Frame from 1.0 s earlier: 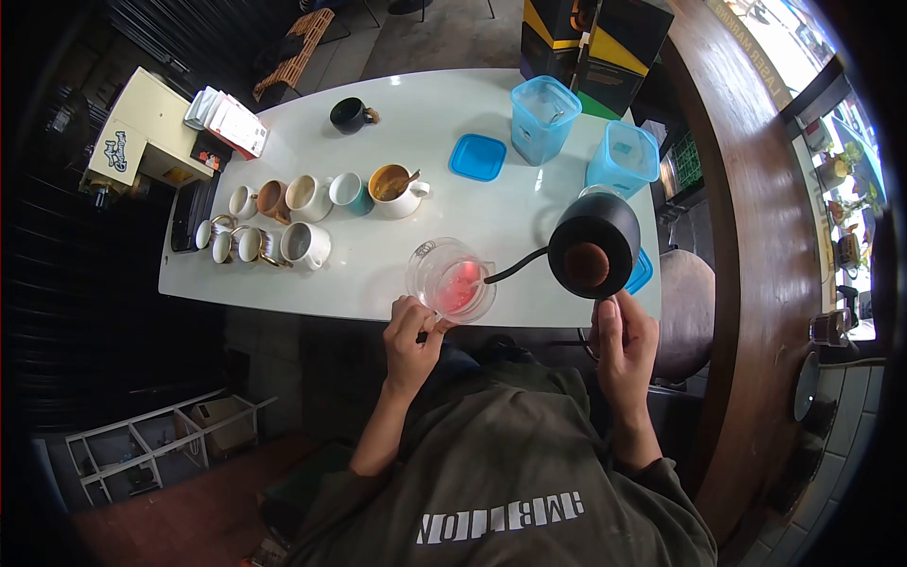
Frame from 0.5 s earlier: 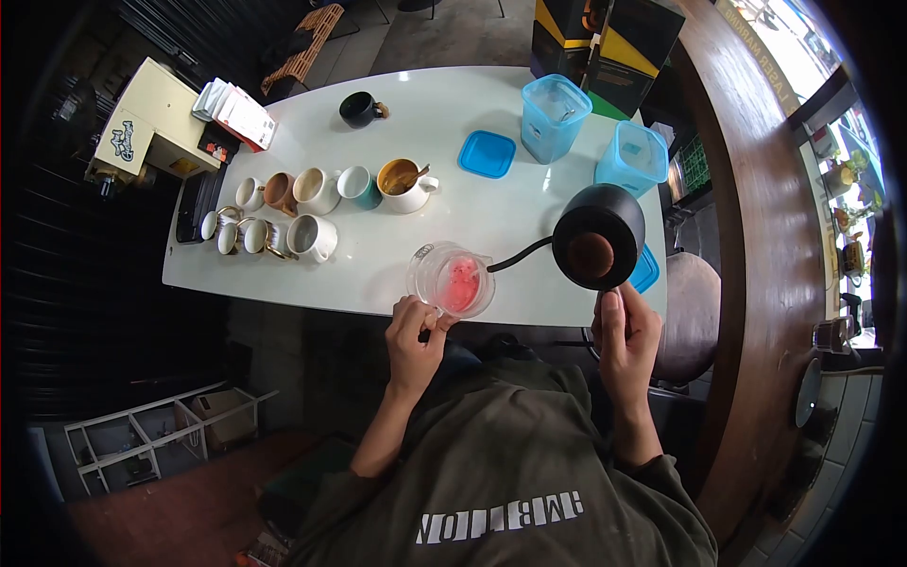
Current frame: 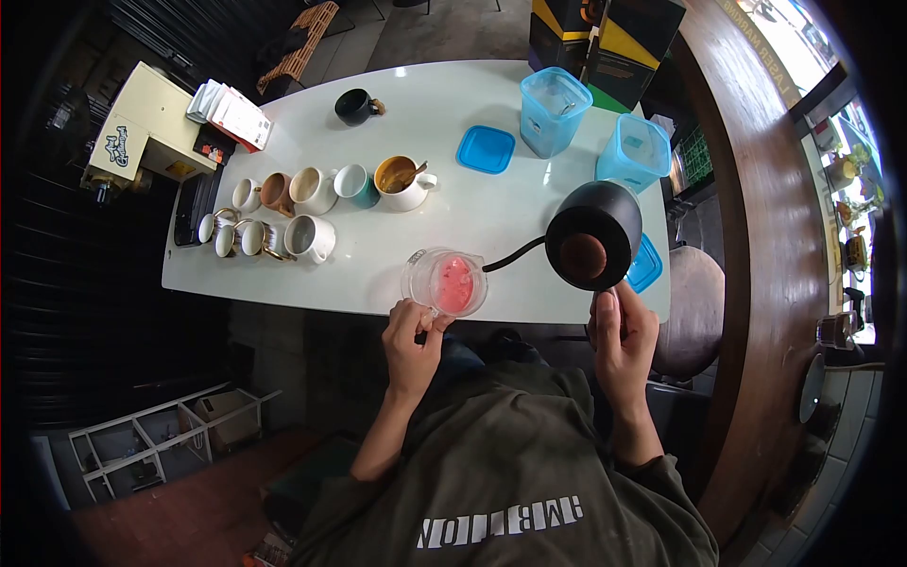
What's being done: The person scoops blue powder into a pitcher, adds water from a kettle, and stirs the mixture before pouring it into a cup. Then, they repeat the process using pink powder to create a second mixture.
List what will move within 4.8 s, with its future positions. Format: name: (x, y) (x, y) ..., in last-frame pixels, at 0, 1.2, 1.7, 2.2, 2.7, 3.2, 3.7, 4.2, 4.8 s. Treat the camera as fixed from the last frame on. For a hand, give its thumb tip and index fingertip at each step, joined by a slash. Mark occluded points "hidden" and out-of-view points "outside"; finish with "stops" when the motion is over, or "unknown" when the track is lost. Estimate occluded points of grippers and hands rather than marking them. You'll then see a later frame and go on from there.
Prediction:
black gooseneck kettle: (594, 234) (526, 232) (509, 235) (501, 229) (491, 221) (473, 214) (468, 218) (484, 213) (508, 230)
clear glass pitcher: (446, 282) (401, 247) (392, 246) (388, 249) (388, 253) (390, 255) (383, 246) (386, 239) (383, 236)
left hand: (448, 310)/(425, 324) (397, 271)/(374, 272) (384, 270)/(368, 270) (378, 268)/(366, 268) (365, 258)/(360, 268) (362, 254)/(359, 268) (362, 257)/(351, 264) (376, 261)/(356, 261) (369, 256)/(349, 260)
right hand: (598, 291)/(590, 298) (509, 287)/(507, 282) (490, 286)/(490, 301) (485, 278)/(484, 298) (475, 271)/(473, 285) (456, 263)/(457, 273) (454, 268)/(456, 289) (474, 260)/(470, 282) (528, 260)/(503, 277)

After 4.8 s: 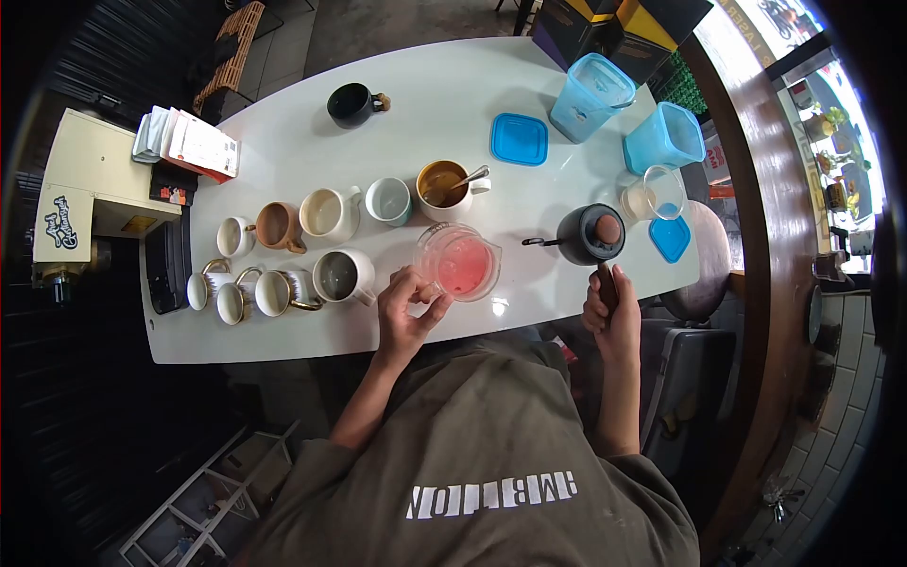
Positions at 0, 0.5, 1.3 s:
right hand: (617, 262)/(597, 282) (608, 255)/(593, 270) (641, 291)/(622, 305)

